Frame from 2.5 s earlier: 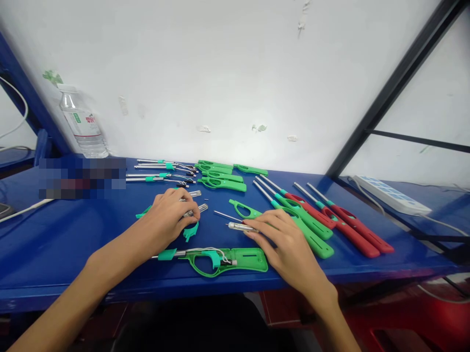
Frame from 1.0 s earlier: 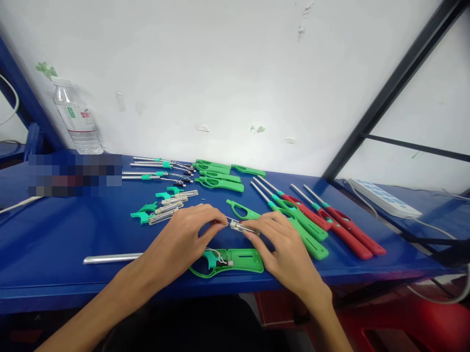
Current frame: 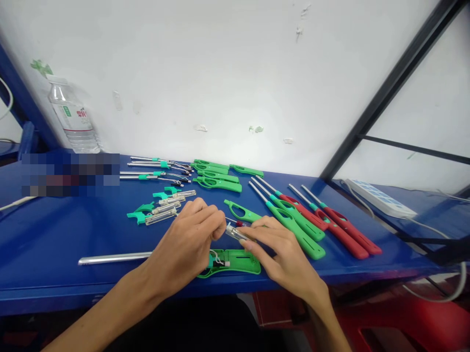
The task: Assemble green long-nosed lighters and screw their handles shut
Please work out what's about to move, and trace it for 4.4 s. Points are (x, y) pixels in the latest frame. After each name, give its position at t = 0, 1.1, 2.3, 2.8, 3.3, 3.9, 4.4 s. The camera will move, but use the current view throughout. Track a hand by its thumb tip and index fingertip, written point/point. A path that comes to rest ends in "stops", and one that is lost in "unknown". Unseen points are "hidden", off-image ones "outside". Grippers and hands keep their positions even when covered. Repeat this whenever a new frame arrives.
clear lighter fuel tank: (237, 234) (247, 225) (237, 266) (231, 274) (232, 261) (236, 262) (238, 263)
open green lighter body with metal nozzle: (210, 261) (210, 261) (204, 258) (204, 257) (204, 252) stops
small white valve lever: (226, 228) (240, 216) (235, 277) (225, 286) (228, 273) (232, 273) (233, 275)
left hand: (203, 223)/(214, 242) (207, 227)/(218, 233) (187, 246)/(200, 259) (190, 239)/(194, 258) (189, 241)/(203, 252) (171, 254)/(208, 247) (176, 245)/(201, 254)
right hand: (242, 242)/(232, 234) (252, 228)/(242, 225) (226, 249)/(225, 260) (224, 245)/(227, 264) (230, 239)/(225, 254) stops

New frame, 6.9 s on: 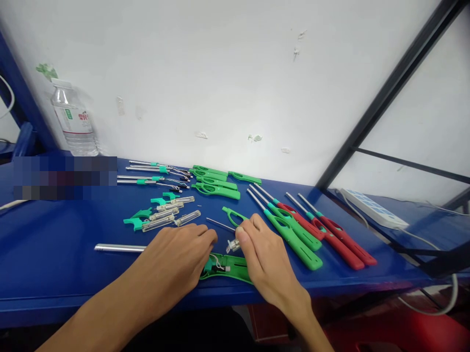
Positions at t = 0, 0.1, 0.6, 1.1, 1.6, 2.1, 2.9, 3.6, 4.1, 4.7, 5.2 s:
small white valve lever: (229, 247) (227, 246) (223, 245) (222, 245) (221, 244) (221, 244) (222, 246) (220, 242) stops
left hand: (202, 244)/(207, 254) (202, 245)/(207, 253) (201, 247)/(206, 256) (201, 247)/(206, 256) (202, 246)/(206, 257) (199, 247)/(204, 256) (200, 249)/(209, 259) (203, 237)/(207, 246) (205, 234)/(208, 246) (201, 233)/(208, 249) (201, 233)/(208, 248)
right hand: (241, 228)/(239, 247) (236, 229)/(237, 248) (227, 234)/(230, 246) (226, 236)/(230, 247) (226, 238)/(225, 247) (224, 239)/(224, 248) (223, 244)/(223, 250) (223, 245)/(225, 249) (228, 240)/(225, 241) stops

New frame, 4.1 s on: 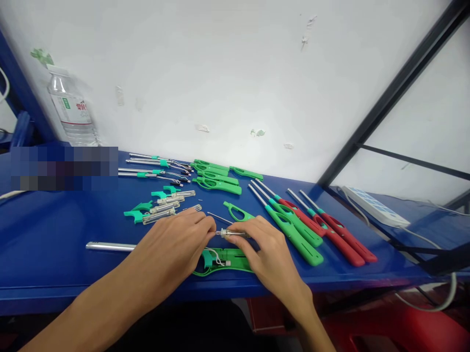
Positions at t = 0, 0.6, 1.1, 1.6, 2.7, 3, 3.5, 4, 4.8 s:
clear lighter fuel tank: (234, 234) (233, 235) (231, 234) (232, 235) (235, 237) (234, 237) (235, 246) (235, 251) (236, 255)
small white valve lever: (222, 233) (223, 234) (223, 233) (223, 234) (224, 236) (223, 237) (225, 246) (225, 250) (225, 253)
left hand: (206, 227)/(209, 239) (202, 226)/(209, 242) (202, 226)/(209, 242) (199, 231)/(211, 245) (213, 231)/(216, 245) (212, 232)/(216, 245) (195, 252)/(201, 258) (184, 242)/(199, 255) (178, 243)/(200, 256)
right hand: (230, 234)/(226, 235) (229, 235)/(224, 236) (230, 234)/(225, 235) (230, 236)/(224, 234) (227, 239)/(226, 235) (226, 240)/(225, 238) (229, 248)/(227, 248) (227, 252)/(225, 254) (232, 251)/(229, 261)

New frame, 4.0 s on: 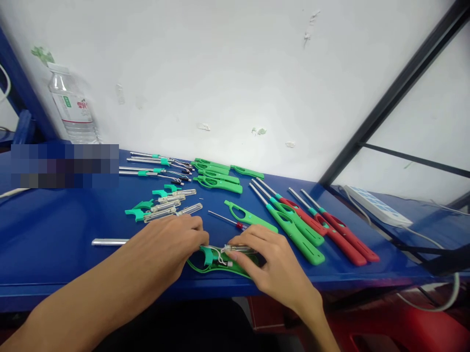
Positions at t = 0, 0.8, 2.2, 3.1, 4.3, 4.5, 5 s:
left hand: (185, 240)/(200, 253) (179, 241)/(201, 254) (174, 247)/(203, 256) (194, 254)/(208, 269) (211, 239)/(214, 251) stops
right hand: (228, 251)/(227, 253) (233, 249)/(231, 259) (233, 253)/(231, 259) (234, 262)/(226, 257) (237, 250)/(229, 245) stops

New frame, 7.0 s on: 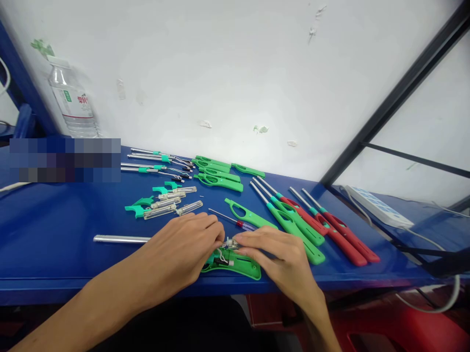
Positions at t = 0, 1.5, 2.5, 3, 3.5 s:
clear lighter fuel tank: (236, 244) (237, 251) (238, 254) (241, 257) (242, 258)
small white valve lever: (229, 242) (229, 249) (227, 252) stops
left hand: (214, 236)/(217, 251) (209, 266)/(211, 254) (209, 265)/(213, 257) (210, 266)/(209, 257) (209, 265)/(208, 258)
right hand: (238, 248)/(232, 248) (238, 247)/(231, 253) (235, 253)/(231, 261) (236, 254)/(233, 263) (234, 254)/(229, 256)

